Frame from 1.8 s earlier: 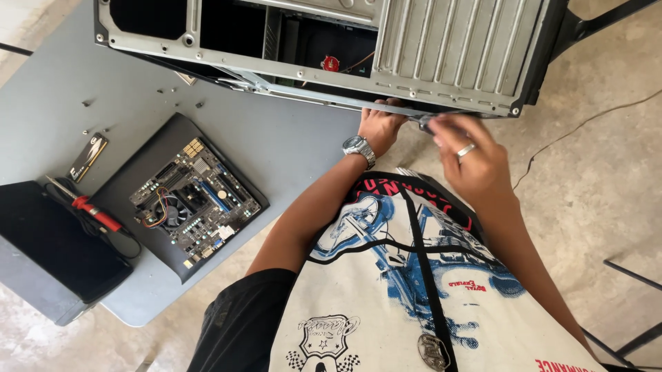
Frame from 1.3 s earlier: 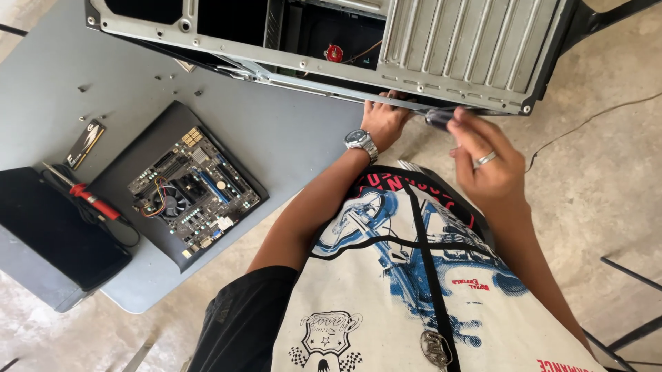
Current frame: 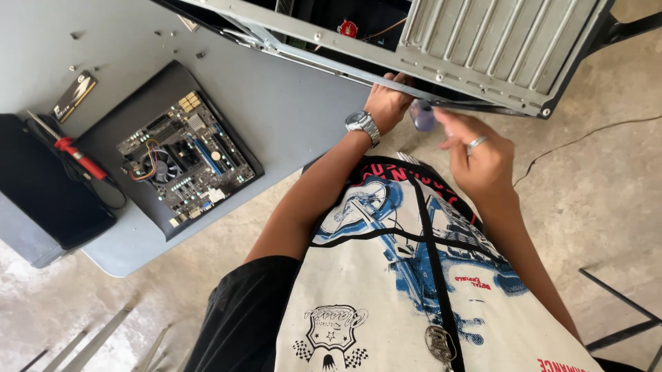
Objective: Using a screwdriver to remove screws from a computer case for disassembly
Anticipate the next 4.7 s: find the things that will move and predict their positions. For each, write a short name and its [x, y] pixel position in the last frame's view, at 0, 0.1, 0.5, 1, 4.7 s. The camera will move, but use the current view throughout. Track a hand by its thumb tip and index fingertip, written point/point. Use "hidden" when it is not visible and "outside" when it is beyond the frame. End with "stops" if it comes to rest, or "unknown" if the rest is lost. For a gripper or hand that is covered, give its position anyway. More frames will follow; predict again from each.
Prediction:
screwdriver with clear purple handle: [422, 114] [432, 124] [435, 140] [440, 144] [392, 185]
left hand: [416, 102]/[412, 100] [420, 101]/[417, 99] [406, 119]/[408, 95] [142, 24]/outside [259, 148]/[266, 136]
right hand: [443, 124]/[441, 110] [448, 130]/[437, 101] [433, 152]/[457, 130] [409, 156]/[409, 81] [396, 203]/[400, 153]

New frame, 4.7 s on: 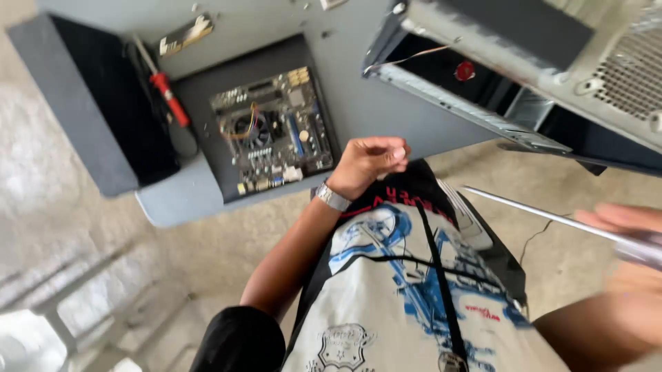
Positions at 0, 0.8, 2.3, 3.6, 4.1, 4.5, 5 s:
screwdriver with clear purple handle: [615, 240] [597, 216] [449, 131] [426, 83] [415, 78] [418, 66] [414, 66]
small metal screw: hidden [428, 170] [396, 95] [385, 78] hidden hidden hidden
left hand: [399, 154]/[403, 144] [422, 174]/[432, 161] [397, 98]/[398, 92] [392, 82]/[394, 81] [388, 85]/[394, 83] [396, 81]/[390, 72] [398, 77]/[391, 69]
right hand: [650, 262]/[613, 211] outside [437, 136]/[469, 133] [421, 97]/[439, 77] [405, 91]/[427, 67] [384, 75]/[427, 54] [392, 74]/[420, 52]

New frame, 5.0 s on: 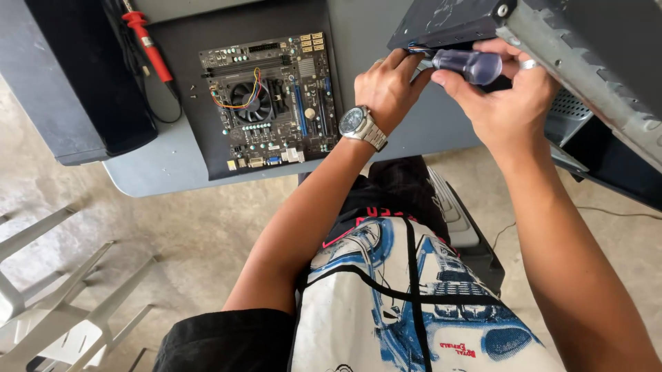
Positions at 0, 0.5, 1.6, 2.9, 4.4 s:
screwdriver with clear purple handle: [465, 65] [458, 79] [462, 67] [457, 60] [453, 70]
left hand: [431, 67]/[423, 57] [425, 72]/[422, 66] [425, 70]/[423, 64] [432, 66]/[421, 64] [237, 110]/[242, 103]
right hand: [438, 71]/[477, 50] [443, 92]/[480, 70] [449, 87]/[472, 47] [450, 67]/[484, 48] [472, 78]/[466, 43]

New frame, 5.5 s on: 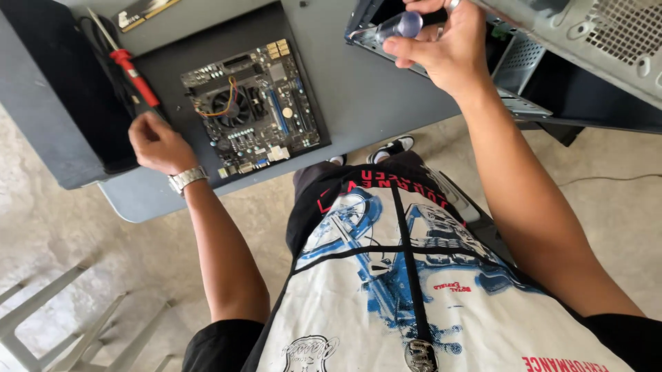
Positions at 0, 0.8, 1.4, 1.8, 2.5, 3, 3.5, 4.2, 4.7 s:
screwdriver with clear purple handle: [397, 27] [400, 13] [399, 8] [427, 17] [510, 158] [517, 167] [509, 167] [507, 172] [514, 146]
small metal screw: hidden hidden hidden hidden [414, 92] [433, 91] [428, 94] [440, 101] [437, 87]
left hand: [147, 115]/[148, 117] [324, 94]/[322, 97] [344, 89]/[344, 89] [349, 81]/[346, 77] [403, 89]/[407, 86] [425, 89]/[428, 88] [421, 93]/[423, 92] [431, 104]/[434, 99] [434, 95]/[434, 93]
right hand: [387, 47]/[413, 17] [381, 16]/outside [391, 23]/[395, 12] [399, 18]/[424, 3] [519, 156]/[530, 162] [528, 166]/[533, 172] [517, 166]/[526, 174] [518, 170]/[518, 178] [504, 144]/[525, 146]

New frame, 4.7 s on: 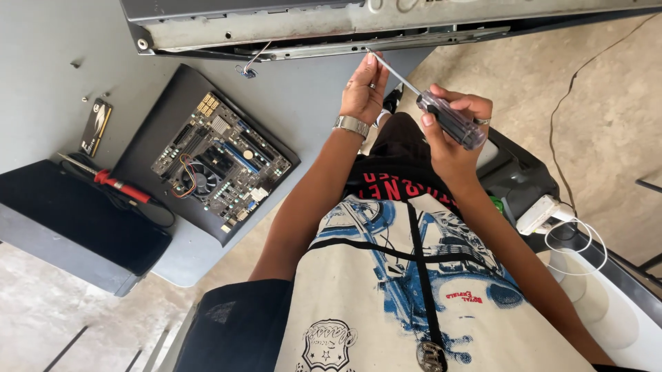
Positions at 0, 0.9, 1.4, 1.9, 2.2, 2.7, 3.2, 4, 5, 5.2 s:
screwdriver with clear purple handle: [441, 112] [426, 86] [418, 58] [398, 33] [393, 37] [394, 34] [392, 38] [398, 47] [395, 53] [383, 48]
left hand: [373, 58]/[375, 53] [373, 56]/[374, 53] [372, 78]/[369, 68] [367, 44]/[376, 39] [386, 45]/[381, 38] [382, 43]/[382, 24] [380, 42]/[376, 39] [382, 51]/[382, 45] [374, 54]/[375, 48] [375, 51]/[373, 46]
right hand: [428, 116]/[454, 105] [409, 92]/[432, 74] [395, 70]/[416, 43] [367, 56]/[382, 24] [370, 57]/[377, 21] [363, 48]/[391, 21] [362, 47]/[399, 21] [390, 71]/[385, 37] [379, 79]/[384, 51] [349, 70]/[350, 47]

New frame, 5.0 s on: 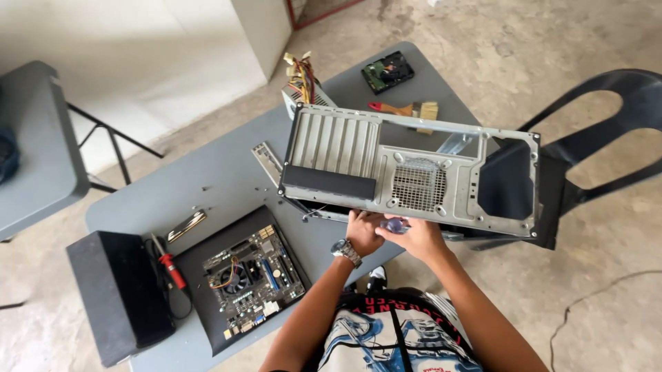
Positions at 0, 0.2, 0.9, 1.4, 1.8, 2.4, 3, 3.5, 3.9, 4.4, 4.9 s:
screwdriver with clear purple handle: [394, 224] [388, 219] [397, 214] [400, 221] [397, 219] [389, 214] [391, 219] [406, 227] [400, 228] [410, 240] [494, 253]
left hand: [384, 228]/[386, 225] [385, 226]/[384, 224] [393, 221]/[389, 216] [396, 218]/[393, 214] [385, 230]/[380, 201] [204, 291]/[201, 288] [199, 282]/[198, 285] [194, 269]/[193, 272] [259, 263]/[262, 259] [318, 258]/[318, 254] [381, 242]/[380, 237]
right hand: [384, 236]/[388, 222] [367, 225]/[370, 214] [377, 220]/[390, 210] [387, 233]/[397, 210] [385, 223]/[395, 214] [369, 204]/[376, 205] [384, 211]/[397, 224] [386, 220]/[392, 222] [379, 220]/[402, 230] [392, 243]/[399, 230] [481, 243]/[491, 243]

